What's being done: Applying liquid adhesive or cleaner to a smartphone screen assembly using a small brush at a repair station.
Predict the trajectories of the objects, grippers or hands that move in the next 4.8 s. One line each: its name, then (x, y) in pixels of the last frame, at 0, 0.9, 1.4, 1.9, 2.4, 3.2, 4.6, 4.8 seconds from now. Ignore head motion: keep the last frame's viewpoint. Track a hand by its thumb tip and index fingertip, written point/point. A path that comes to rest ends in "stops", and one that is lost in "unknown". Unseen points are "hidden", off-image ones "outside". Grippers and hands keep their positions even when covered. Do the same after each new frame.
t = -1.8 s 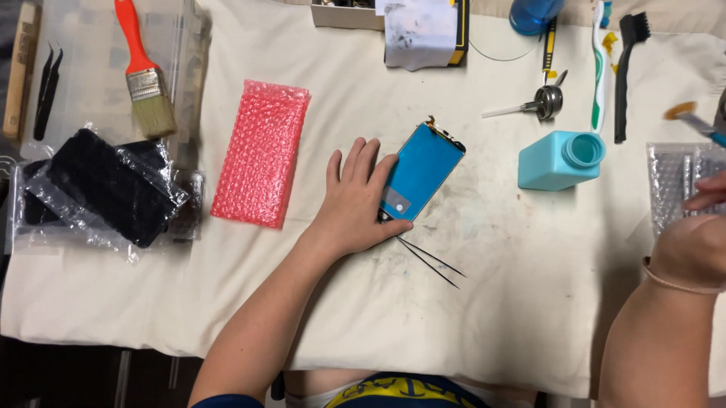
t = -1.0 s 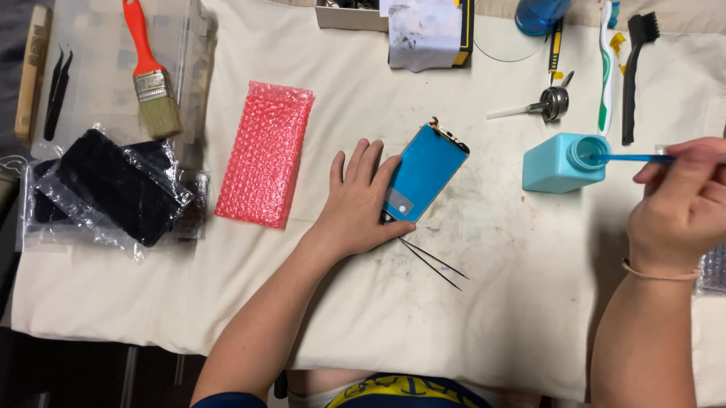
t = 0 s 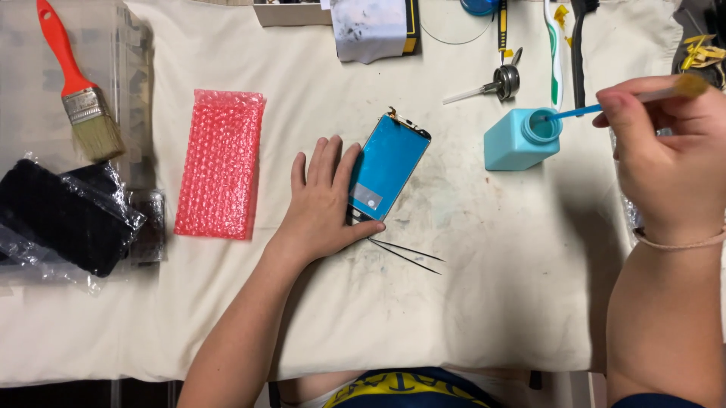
small blue-handled brush: (618, 103) (598, 108) (414, 141) (398, 170) (405, 177) (433, 197) (434, 170) (426, 161)
left hand: (384, 227)/(355, 152) (370, 203)/(335, 142) (357, 203)/(323, 134) (361, 200)/(325, 133) stops
right hand: (611, 87)/(607, 98) (640, 125)/(609, 111) (381, 150)/(377, 156) (367, 167)/(366, 175) (374, 175)/(373, 186) (401, 189)/(399, 198) (404, 159)/(395, 167) (400, 151)/(390, 159)

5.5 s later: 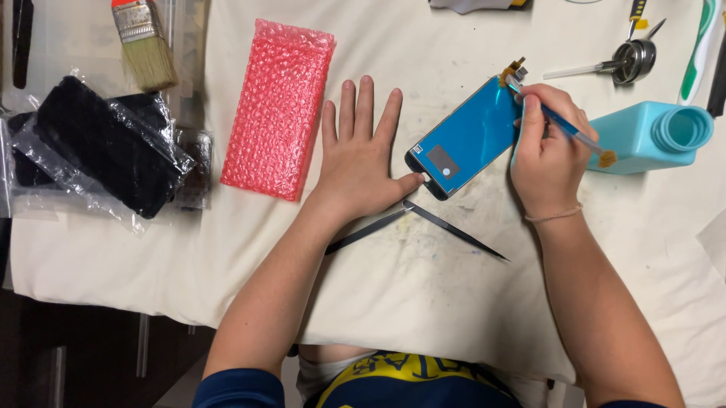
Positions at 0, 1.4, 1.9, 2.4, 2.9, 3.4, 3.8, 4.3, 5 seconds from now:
small blue-handled brush: (557, 118) (549, 142) (566, 142) (582, 143) (576, 159) (580, 165) (558, 183) (531, 186) (574, 150)
right hand: (535, 97)/(521, 96) (514, 125)/(494, 122) (529, 126)/(507, 125) (554, 121)/(528, 121) (552, 139)/(530, 137) (560, 144)/(545, 136) (523, 168)/(504, 176) (496, 174)/(479, 181) (556, 134)/(540, 133)

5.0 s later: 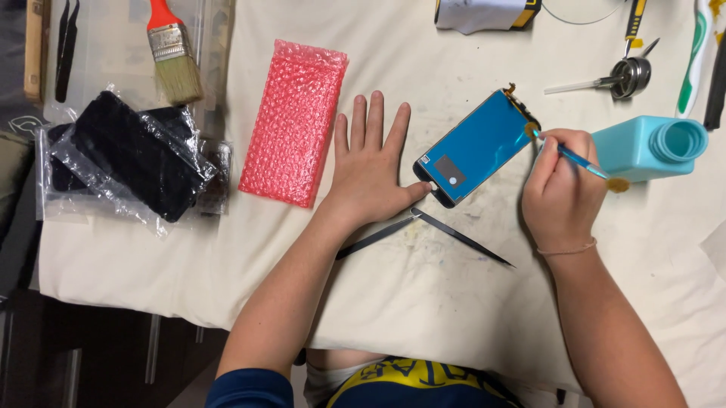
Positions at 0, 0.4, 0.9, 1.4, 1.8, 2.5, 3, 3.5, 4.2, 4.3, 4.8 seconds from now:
small blue-handled brush: (575, 159) (560, 171) (546, 150) (544, 144) (533, 160) (540, 155) (507, 181) (489, 202) (488, 198) (483, 197) (469, 194)
left hand: (434, 184)/(407, 101) (434, 184)/(406, 101) (435, 184)/(407, 102) (433, 184)/(408, 101) (434, 184)/(407, 101) (433, 184)/(407, 102) (429, 187)/(405, 103) (430, 188)/(406, 104) (437, 197)/(406, 102) (441, 201)/(406, 102) (446, 201)/(406, 102)
right hand: (557, 143)/(542, 143) (545, 151)/(526, 147) (532, 133)/(515, 120) (525, 127)/(509, 112) (520, 135)/(504, 122) (522, 135)/(505, 124) (481, 163)/(462, 150) (462, 183)/(446, 178) (457, 171)/(444, 178) (454, 169)/(443, 181) (442, 169)/(434, 181)

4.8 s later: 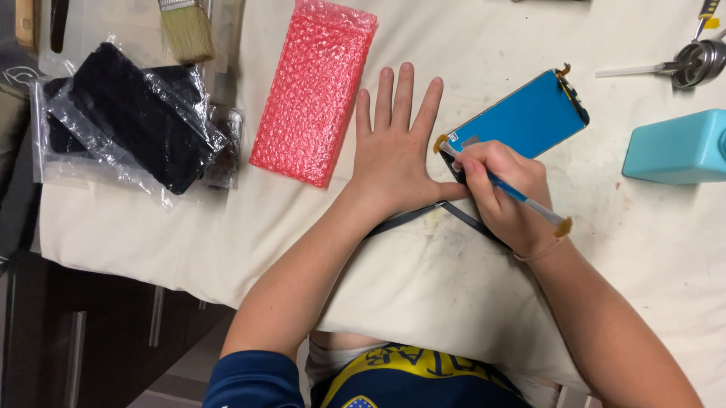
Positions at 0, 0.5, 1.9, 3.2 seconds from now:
small blue-handled brush: (503, 186) (538, 199) (610, 184) (552, 141)
left hand: (471, 190)/(438, 78) (452, 178)/(438, 79) (455, 158)/(442, 78) (453, 155)/(440, 78)
right hand: (475, 156)/(463, 168) (494, 170)/(497, 193) (529, 158)/(531, 152) (492, 131)/(480, 140)

